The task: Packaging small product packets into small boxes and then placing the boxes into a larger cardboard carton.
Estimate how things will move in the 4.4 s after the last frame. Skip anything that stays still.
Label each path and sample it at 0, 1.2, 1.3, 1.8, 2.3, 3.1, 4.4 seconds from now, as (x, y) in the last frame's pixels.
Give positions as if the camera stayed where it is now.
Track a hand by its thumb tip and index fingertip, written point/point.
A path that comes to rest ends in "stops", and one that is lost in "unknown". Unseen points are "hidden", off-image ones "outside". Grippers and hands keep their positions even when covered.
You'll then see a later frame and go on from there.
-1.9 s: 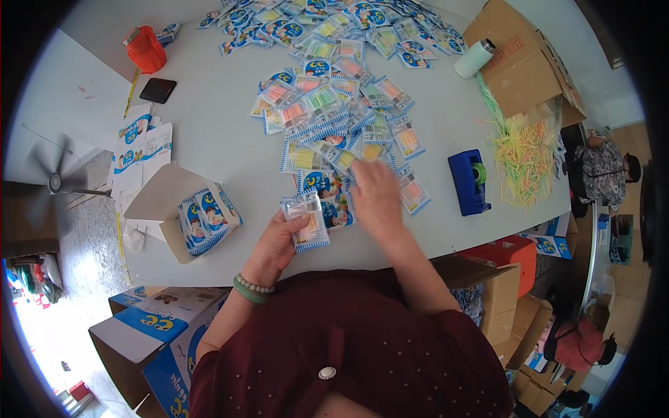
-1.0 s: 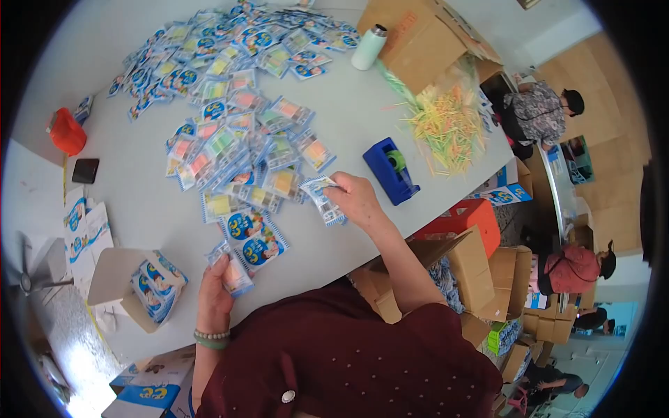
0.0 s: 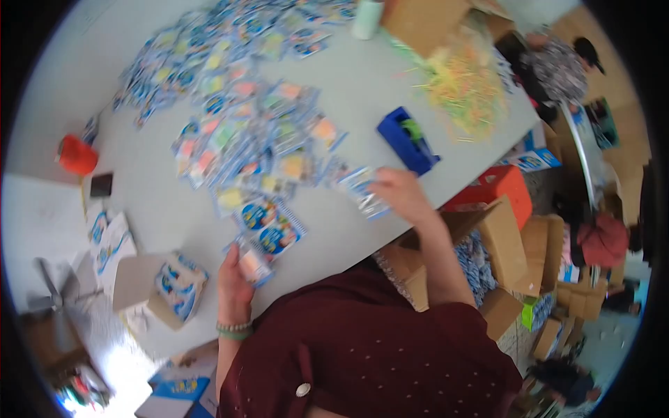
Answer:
flat blue and clear packet: (365, 192) (463, 92) (470, 96) (470, 96) (470, 96) hidden hidden
pink and orange candy packet: (334, 172) (334, 172) (334, 172) (334, 172) (338, 182) (264, 256) hidden
yellow candy packet: (295, 166) (295, 166) (295, 166) (295, 166) (295, 166) (295, 166) (295, 216)
left hand: (229, 245)/(247, 237) (219, 245)/(237, 236) (219, 244)/(238, 236) (227, 244)/(246, 235) (247, 252)/(249, 238) (242, 261)/(235, 252) (225, 257)/(237, 247)
right hand: (370, 189)/(375, 189) (438, 110)/(439, 112) (445, 119)/(446, 119) (408, 151)/(408, 141) (346, 181)/(354, 177) (285, 251)/(275, 238) (310, 217)/(317, 208)

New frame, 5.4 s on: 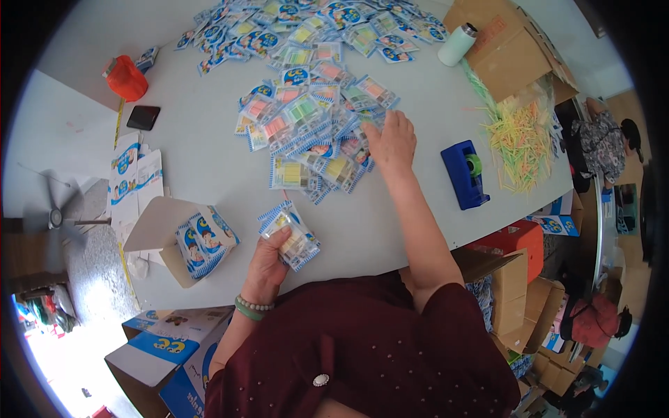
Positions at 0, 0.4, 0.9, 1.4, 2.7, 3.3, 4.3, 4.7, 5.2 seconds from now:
stack of candy packets: (290, 236) (290, 236) (289, 238) (283, 234) (274, 233) (272, 235) (267, 237) stops
yellow-green candy packet: (373, 125) (382, 155) (389, 171) (309, 218) (273, 229) (271, 234) hidden hidden hidden
blue cartoon candy packet: hidden hidden hidden hidden (346, 163) (328, 215) (269, 239) (272, 238) (266, 239)
left hand: (286, 229)/(291, 218) (285, 229)/(291, 217) (286, 230)/(291, 219) (269, 222)/(288, 214) (271, 228)/(276, 217) (267, 229)/(273, 217) (261, 233)/(266, 222) (265, 233)/(270, 221) (258, 236)/(265, 225)
right hand: (362, 133)/(375, 126) (382, 160)/(395, 154) (386, 175)/(389, 161) (310, 211)/(310, 207) (343, 161)/(342, 161) (342, 215)/(338, 197) (268, 218)/(271, 209) (287, 145)/(293, 143) (298, 164)/(293, 156)

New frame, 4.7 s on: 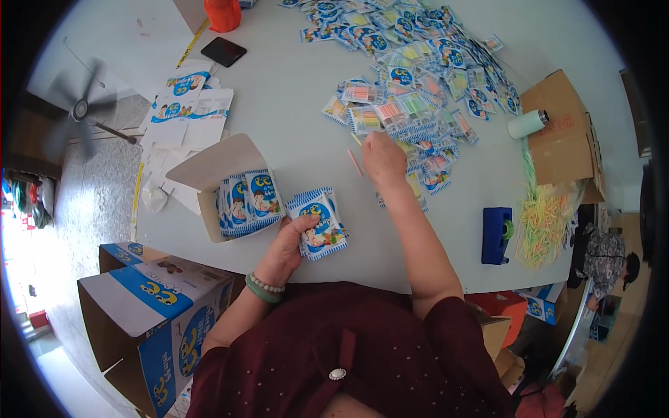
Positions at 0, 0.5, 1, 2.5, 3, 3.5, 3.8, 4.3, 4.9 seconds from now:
pink candy packet: hidden hidden hidden (386, 145) (404, 120) (444, 150) (449, 160) (397, 173) (374, 205)
right hand: (364, 145)/(368, 146) (369, 167)/(368, 158) (485, 159)/(493, 149) (390, 148)/(400, 138) (408, 131)/(421, 121) (443, 149)/(440, 140) (449, 156)/(448, 146) (403, 175)/(412, 163) (377, 220)/(383, 200)

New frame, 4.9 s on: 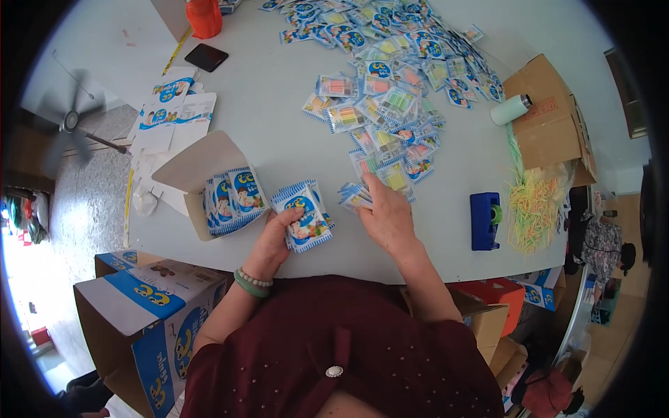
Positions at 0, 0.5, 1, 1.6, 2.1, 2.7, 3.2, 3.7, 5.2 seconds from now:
small white and blue box: (217, 188) (217, 188) (217, 188) (220, 188) (222, 187) (225, 187) (223, 191) (222, 181) (225, 169)
stack of candy packets: (303, 215) (316, 218) (257, 232) (238, 198) (241, 197) (239, 187) hidden hidden hidden
pink candy packet: (356, 198) (340, 214) hidden hidden hidden hidden hidden hidden hidden
left hand: (300, 210)/(307, 202) (315, 208)/(317, 197) (261, 233)/(256, 206) (243, 183)/(193, 175) (238, 180)/(202, 182) (227, 200)/(201, 182) (216, 211)/(188, 188) (210, 198)/(205, 186) (241, 186)/(231, 182)
right hand: (360, 212)/(365, 192) (336, 215)/(330, 200) (272, 229)/(262, 207) (255, 185)/(248, 164) (246, 218)/(247, 182) (260, 205)/(251, 176) (260, 215)/(248, 181) (229, 198)/(227, 188) (259, 185)/(260, 180)

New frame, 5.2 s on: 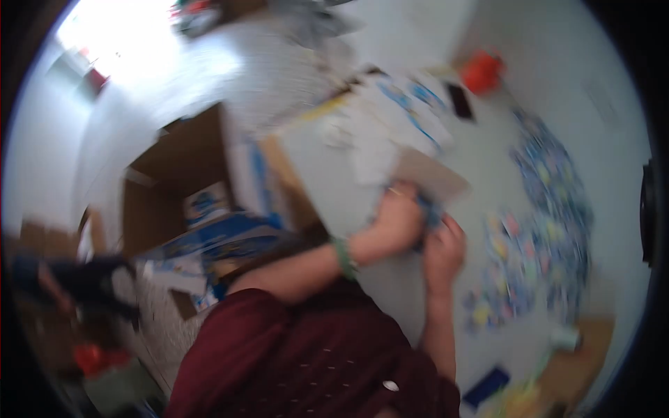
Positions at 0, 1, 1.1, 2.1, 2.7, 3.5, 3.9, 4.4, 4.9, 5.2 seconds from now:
small white and blue box: (423, 199) (418, 212) (418, 212) (415, 211) stops
left hand: (415, 218)/(412, 207) (411, 224)/(420, 208) (412, 230)/(424, 212) (412, 233)/(431, 219) (378, 194)/(380, 187) (379, 207)/(377, 210) (372, 206)/(372, 187) (392, 210)/(392, 192) (390, 208)/(394, 190) (393, 206)/(402, 173)
right hand: (432, 235)/(434, 233) (446, 230)/(450, 223) (454, 233)/(455, 224) (424, 217)/(433, 209) (422, 217)/(434, 210) (419, 218)/(430, 208) (420, 218)/(431, 208) (423, 219)/(435, 209) (425, 220)/(438, 210) (430, 218)/(435, 200)

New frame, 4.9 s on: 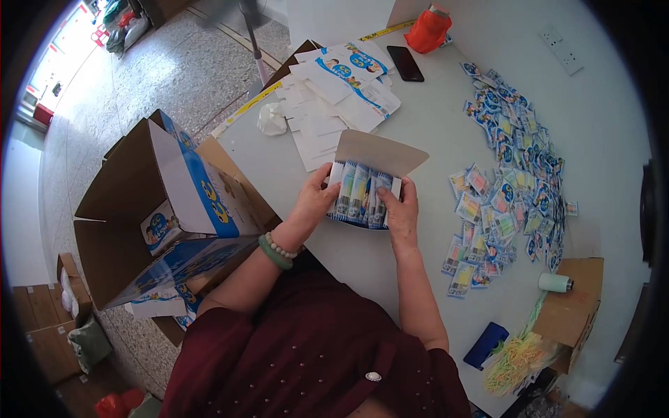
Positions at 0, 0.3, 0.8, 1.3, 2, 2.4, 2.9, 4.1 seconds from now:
small white and blue box: (368, 185) (364, 186) (363, 200) stops
left hand: (340, 185)/(340, 165) (342, 184)/(345, 146) (327, 194)/(344, 181) (341, 238)/(362, 199) (352, 221)/(368, 199) (352, 221)/(362, 198) (350, 227)/(363, 192) (343, 222)/(361, 201)
right hand: (380, 190)/(392, 176) (385, 187)/(387, 166) (382, 196)/(384, 189) (400, 203)/(387, 193) (383, 221)/(377, 193) (376, 228)/(374, 199) (370, 228)/(370, 202) (372, 224)/(369, 208)

